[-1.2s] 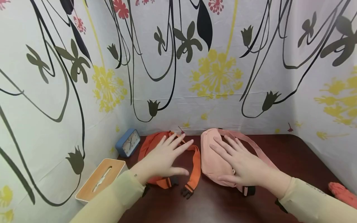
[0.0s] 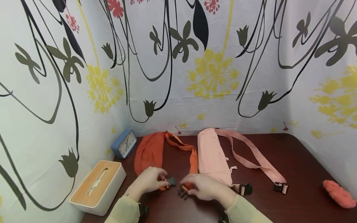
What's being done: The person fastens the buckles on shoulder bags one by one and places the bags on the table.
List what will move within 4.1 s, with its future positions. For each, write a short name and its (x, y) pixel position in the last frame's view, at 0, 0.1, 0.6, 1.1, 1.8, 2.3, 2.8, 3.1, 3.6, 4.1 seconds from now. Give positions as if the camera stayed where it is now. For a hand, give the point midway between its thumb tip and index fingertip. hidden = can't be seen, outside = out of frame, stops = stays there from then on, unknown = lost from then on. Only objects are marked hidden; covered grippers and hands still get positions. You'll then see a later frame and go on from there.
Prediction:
right hand: (187, 188) (187, 189) (184, 186) (184, 177) (184, 171) (185, 172) (184, 173) (185, 172) (183, 175) (181, 176)

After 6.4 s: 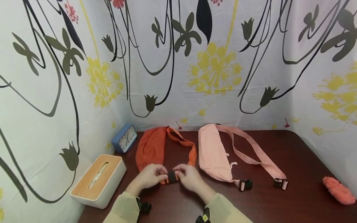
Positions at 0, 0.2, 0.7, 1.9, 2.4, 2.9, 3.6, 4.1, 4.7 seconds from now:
left hand: (170, 176) (172, 174) (194, 167) (246, 179) (248, 186) (246, 185) (243, 178) stops
right hand: (177, 172) (179, 168) (217, 159) (283, 181) (280, 182) (267, 178) (259, 172) (259, 170) (255, 173)

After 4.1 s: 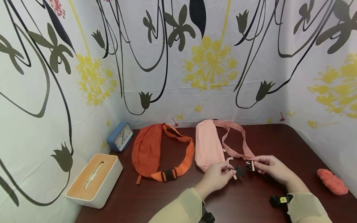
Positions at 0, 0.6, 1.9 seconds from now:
right hand: (255, 164) (251, 167) (246, 171)

